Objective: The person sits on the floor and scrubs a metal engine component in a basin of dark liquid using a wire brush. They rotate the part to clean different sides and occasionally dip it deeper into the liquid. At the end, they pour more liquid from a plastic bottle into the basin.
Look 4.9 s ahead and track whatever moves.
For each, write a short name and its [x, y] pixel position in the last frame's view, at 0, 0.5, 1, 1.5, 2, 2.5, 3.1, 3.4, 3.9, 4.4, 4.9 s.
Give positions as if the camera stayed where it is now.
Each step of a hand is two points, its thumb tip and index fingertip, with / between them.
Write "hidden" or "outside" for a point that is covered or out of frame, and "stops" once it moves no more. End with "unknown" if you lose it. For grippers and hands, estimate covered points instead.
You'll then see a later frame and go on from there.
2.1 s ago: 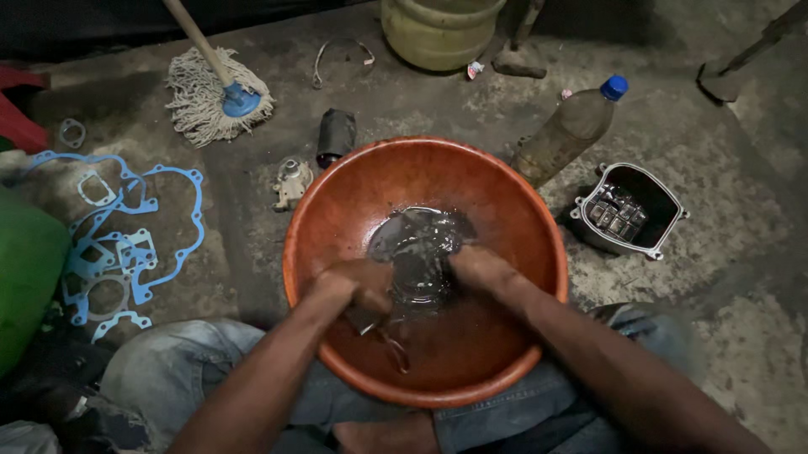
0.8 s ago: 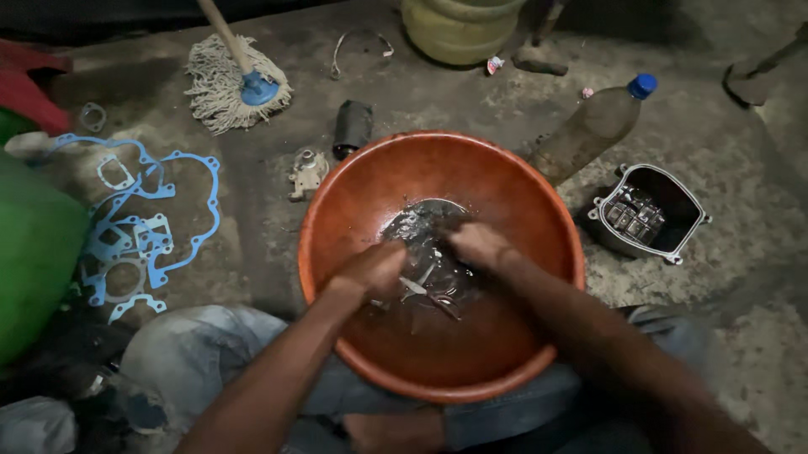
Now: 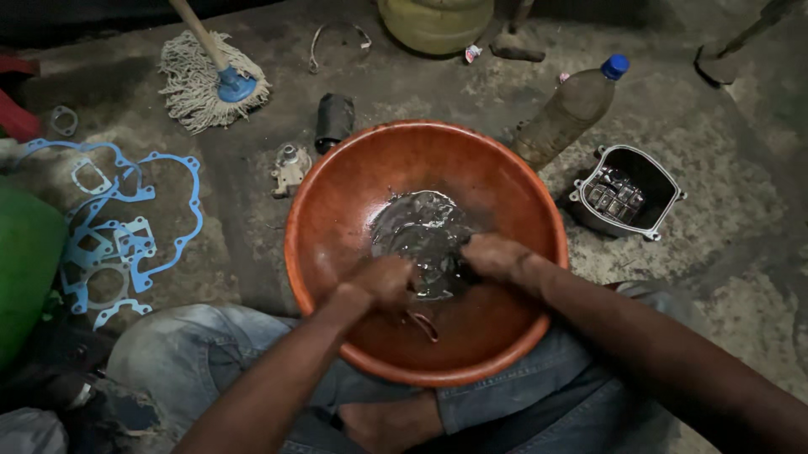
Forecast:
cast metal engine component with thin tube: [290, 169] [290, 169] [290, 169] [290, 169] [290, 169] [290, 169] [290, 169] [290, 169] [295, 161] [299, 155] [293, 108]
small metal part: hidden hidden [434, 218] [428, 216] [445, 199] [468, 204] [500, 178] hidden hidden hidden hidden
left hand: [407, 297]/[411, 291] [412, 270]/[413, 261] [420, 221]/[426, 221] [414, 211]/[418, 212] [401, 216]/[407, 203] [393, 212]/[401, 199] [400, 204]/[403, 199] [401, 204]/[407, 202] [323, 153]/[325, 145] [321, 170]/[289, 160] [262, 108]/[292, 98]
right hand: [471, 262]/[472, 261] [468, 267]/[463, 257] [456, 216]/[434, 202] [438, 207]/[438, 200] [445, 202]/[446, 183] [469, 209]/[466, 195] [501, 188]/[500, 174] [625, 155]/[639, 158] [465, 208]/[472, 198] [462, 217]/[464, 211] [465, 213]/[472, 210]

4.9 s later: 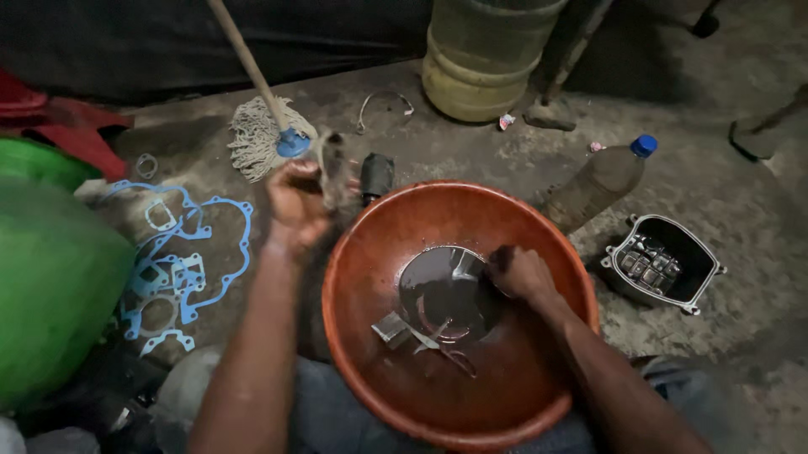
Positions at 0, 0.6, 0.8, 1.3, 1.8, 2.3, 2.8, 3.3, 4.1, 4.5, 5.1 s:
cast metal engine component with thin tube: [331, 170] [421, 272] [415, 265] [414, 271] [403, 269] [423, 290] [418, 287] [409, 277] [391, 257] [394, 261] [399, 263]
dark scrubber: [497, 264] [446, 255] [431, 279] [473, 250] [430, 242] [450, 289] [435, 287] [446, 282] [431, 302] [464, 285] [425, 277]
left hand: [304, 168]/[330, 160] [402, 235]/[434, 249] [393, 236]/[425, 245] [391, 237]/[425, 247] [378, 237]/[407, 245] [413, 250]/[434, 263] [383, 236]/[428, 256] [394, 239]/[426, 247] [367, 227]/[396, 217] [376, 228]/[402, 236] [380, 238]/[401, 238]
right hand: [487, 267]/[493, 264] [441, 269]/[439, 274] [432, 292]/[413, 282] [468, 255]/[459, 247] [427, 240]/[415, 246] [428, 306]/[429, 280] [410, 321]/[396, 271] [431, 290]/[429, 275] [444, 321]/[433, 304] [461, 288]/[464, 282] [424, 272]/[436, 264]

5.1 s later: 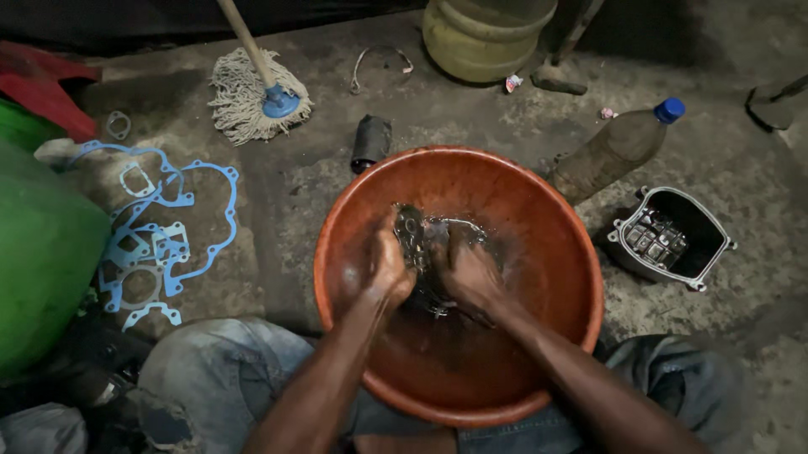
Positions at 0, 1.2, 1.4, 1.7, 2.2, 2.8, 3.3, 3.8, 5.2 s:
cast metal engine component with thin tube: [410, 237] [407, 234] [403, 238] [413, 235] [416, 239] [414, 238] [412, 232] [424, 261] [423, 262]
dark scrubber: [437, 252] [485, 265] [457, 257] [430, 254] [433, 253] [434, 268] [489, 252] [434, 243] [438, 243]
left hand: [389, 210]/[411, 211] [379, 203]/[415, 207] [381, 202]/[411, 212] [396, 205]/[418, 222] [397, 207]/[418, 228] [394, 206]/[416, 217] [387, 196]/[420, 205] [421, 228]/[426, 239] [413, 206]/[438, 236]
right hand: [436, 248]/[449, 239] [483, 245]/[490, 251] [458, 251]/[460, 257] [413, 253]/[421, 239] [421, 258]/[435, 228] [421, 254]/[430, 230] [489, 233]/[496, 232] [426, 249]/[430, 227] [431, 251]/[430, 232]

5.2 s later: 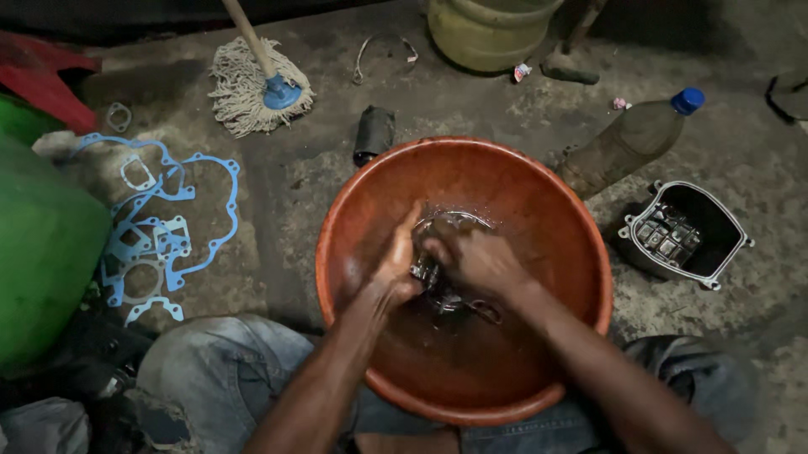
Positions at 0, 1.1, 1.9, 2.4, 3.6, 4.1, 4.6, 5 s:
cast metal engine component with thin tube: [425, 256] [439, 258] [437, 254] [423, 246] [438, 251] [439, 250] [426, 244] [434, 234]
dark scrubber: [441, 237] [453, 229] [456, 231] [475, 257] [460, 242] [465, 232] [491, 230] [474, 251]
left hand: [415, 199]/[441, 230] [424, 221]/[449, 227] [419, 224]/[445, 225] [404, 209]/[427, 215] [417, 211]/[433, 214] [421, 209]/[444, 215] [403, 217]/[429, 207] [404, 213]/[428, 217]
right hand: [433, 246]/[433, 226] [460, 225]/[462, 195] [457, 241]/[451, 209] [476, 253]/[483, 247] [456, 234]/[462, 229] [463, 225]/[469, 224] [482, 233]/[489, 236] [465, 241]/[482, 230]

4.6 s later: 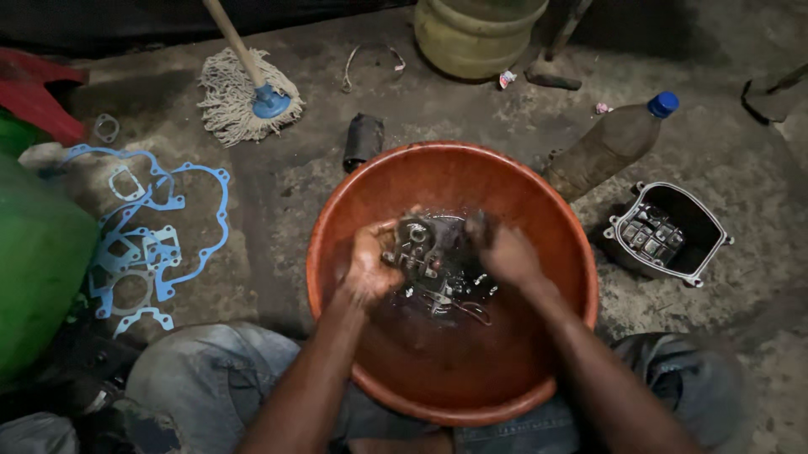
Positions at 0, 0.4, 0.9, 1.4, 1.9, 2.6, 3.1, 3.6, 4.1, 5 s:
cast metal engine component with thin tube: [415, 247] [424, 238] [396, 233] [394, 237] [395, 238] [412, 237] [418, 243] [420, 240] [418, 246] [411, 238]
dark scrubber: [480, 233] [464, 254] [422, 268] [424, 280] [424, 276] [436, 259] [427, 270] [431, 271] [440, 255] [438, 258]
left hand: [393, 221]/[418, 211] [393, 218]/[417, 221] [373, 216]/[405, 214] [368, 218]/[399, 220] [373, 211]/[404, 215] [385, 219]/[411, 218] [394, 222]/[415, 224] [396, 225]/[416, 219] [388, 228]/[421, 231] [397, 215]/[415, 211]
right hand: [471, 236]/[478, 239] [454, 244]/[471, 233] [418, 269]/[428, 226] [424, 274]/[423, 243] [434, 274]/[423, 238] [437, 251]/[444, 236] [426, 259]/[426, 249] [432, 261]/[432, 261] [434, 249]/[437, 244] [434, 247]/[436, 247]

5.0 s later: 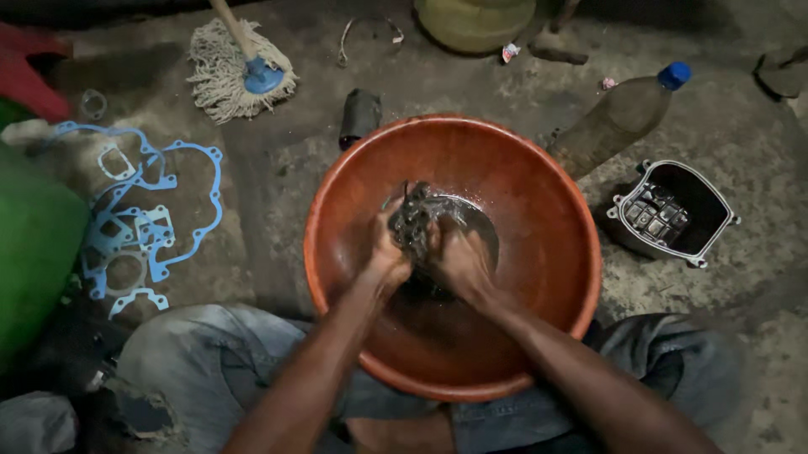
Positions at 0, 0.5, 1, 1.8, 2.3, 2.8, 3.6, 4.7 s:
cast metal engine component with thin tube: [412, 222] [405, 225] [407, 227] [407, 235] [411, 235] [409, 238] [405, 229] [423, 240]
dark scrubber: [439, 242] [468, 252] [423, 267] [480, 240] [430, 247] [424, 266] [488, 235] [445, 242]
left hand: [397, 198]/[415, 194] [376, 182]/[415, 196] [382, 209]/[405, 207] [389, 208]/[418, 210] [392, 195]/[420, 212] [384, 201]/[414, 218] [372, 189]/[419, 209] [406, 194]/[413, 196]
right hand: [435, 231]/[437, 231] [473, 243]/[475, 235] [441, 277]/[417, 243] [497, 238]/[489, 221] [425, 237]/[437, 233] [427, 269]/[425, 255] [499, 233]/[495, 217] [438, 245]/[435, 240]

